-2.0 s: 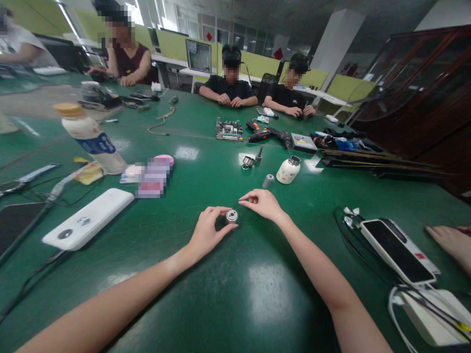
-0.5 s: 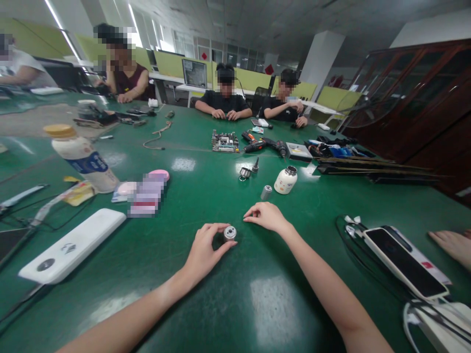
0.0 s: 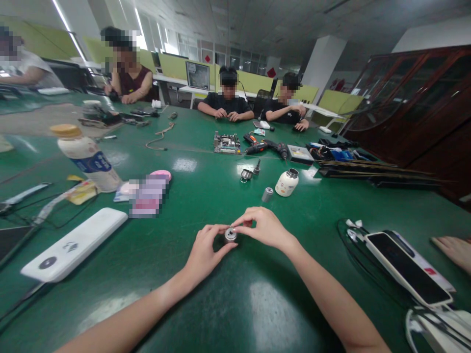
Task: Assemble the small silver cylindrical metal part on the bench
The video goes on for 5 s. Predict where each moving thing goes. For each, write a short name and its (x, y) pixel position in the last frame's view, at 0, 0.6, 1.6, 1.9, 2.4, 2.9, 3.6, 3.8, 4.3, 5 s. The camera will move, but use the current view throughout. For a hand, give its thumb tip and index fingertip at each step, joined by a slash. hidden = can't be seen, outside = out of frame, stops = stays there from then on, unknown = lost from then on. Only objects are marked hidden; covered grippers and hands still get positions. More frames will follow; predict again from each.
right hand: (233, 229)/(231, 227) (230, 224)/(240, 230) (232, 235)/(227, 233) (229, 235)/(231, 233) (235, 222)/(236, 221) (239, 223)/(236, 217) (228, 233)/(221, 235) (229, 232)/(222, 236) (225, 231)/(226, 223) (231, 234)/(226, 230)

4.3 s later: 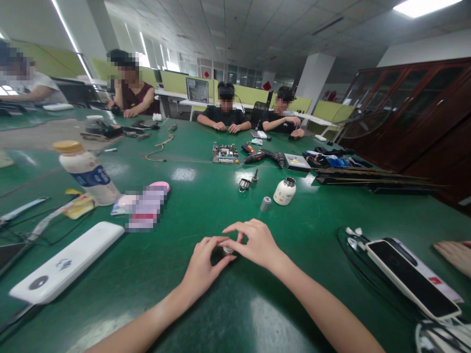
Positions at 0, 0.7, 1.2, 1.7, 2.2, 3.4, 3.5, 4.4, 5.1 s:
right hand: (223, 243)/(224, 235) (229, 246)/(224, 242) (230, 247)/(219, 249) (229, 243)/(222, 247) (228, 248)/(221, 244) (225, 248)/(223, 243) (226, 248)/(223, 246) (237, 227)/(238, 227) (230, 241)/(235, 244)

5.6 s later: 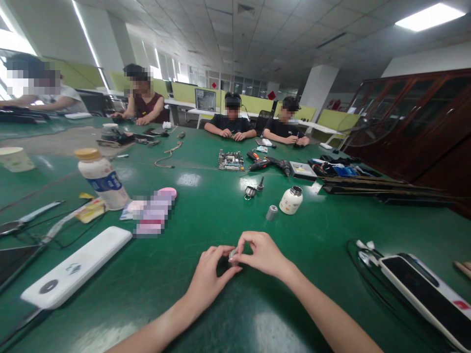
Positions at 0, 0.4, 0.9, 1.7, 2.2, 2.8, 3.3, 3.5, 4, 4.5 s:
right hand: (231, 259)/(239, 256) (236, 255)/(236, 262) (233, 257)/(236, 259) (240, 238)/(250, 241) (243, 241)/(247, 242) (236, 252)/(242, 257) (226, 259)/(236, 259) (229, 259)/(236, 253) (234, 258)/(237, 258) (239, 257)/(235, 261)

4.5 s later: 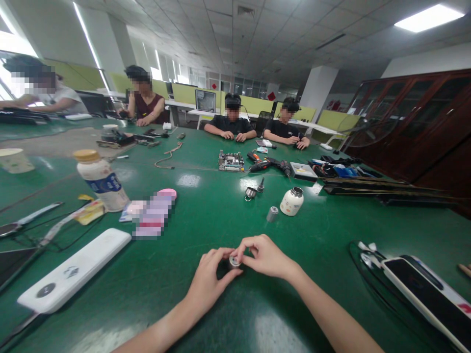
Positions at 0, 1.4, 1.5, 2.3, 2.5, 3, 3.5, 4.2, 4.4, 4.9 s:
right hand: (239, 259)/(235, 264) (239, 247)/(250, 251) (235, 256)/(246, 259) (232, 262)/(243, 262) (234, 260)/(241, 264) (234, 265)/(236, 265) (234, 260)/(239, 263) (243, 246)/(248, 251) (243, 244)/(250, 249) (232, 263)/(243, 271)

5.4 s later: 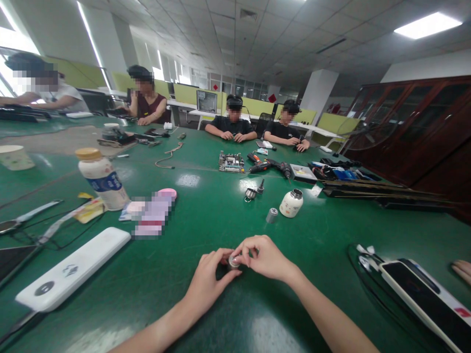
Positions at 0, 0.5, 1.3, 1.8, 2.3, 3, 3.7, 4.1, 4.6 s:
right hand: (234, 259)/(246, 268) (233, 260)/(244, 262) (245, 240)/(254, 246) (241, 246)/(250, 251) (237, 258)/(243, 266) (241, 257)/(241, 267) (242, 259)/(243, 273) (243, 249)/(251, 262) (248, 245)/(247, 250)

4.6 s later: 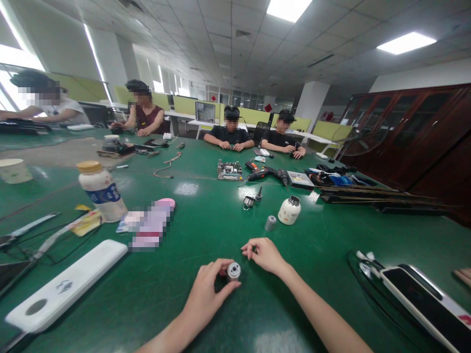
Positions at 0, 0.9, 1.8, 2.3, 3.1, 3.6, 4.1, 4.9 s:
right hand: (247, 254)/(247, 260) (235, 269)/(238, 275) (240, 268)/(238, 277) (233, 269)/(234, 272) (232, 269)/(240, 272) (239, 248)/(249, 252) (239, 249)/(248, 253) (230, 269)/(241, 264)

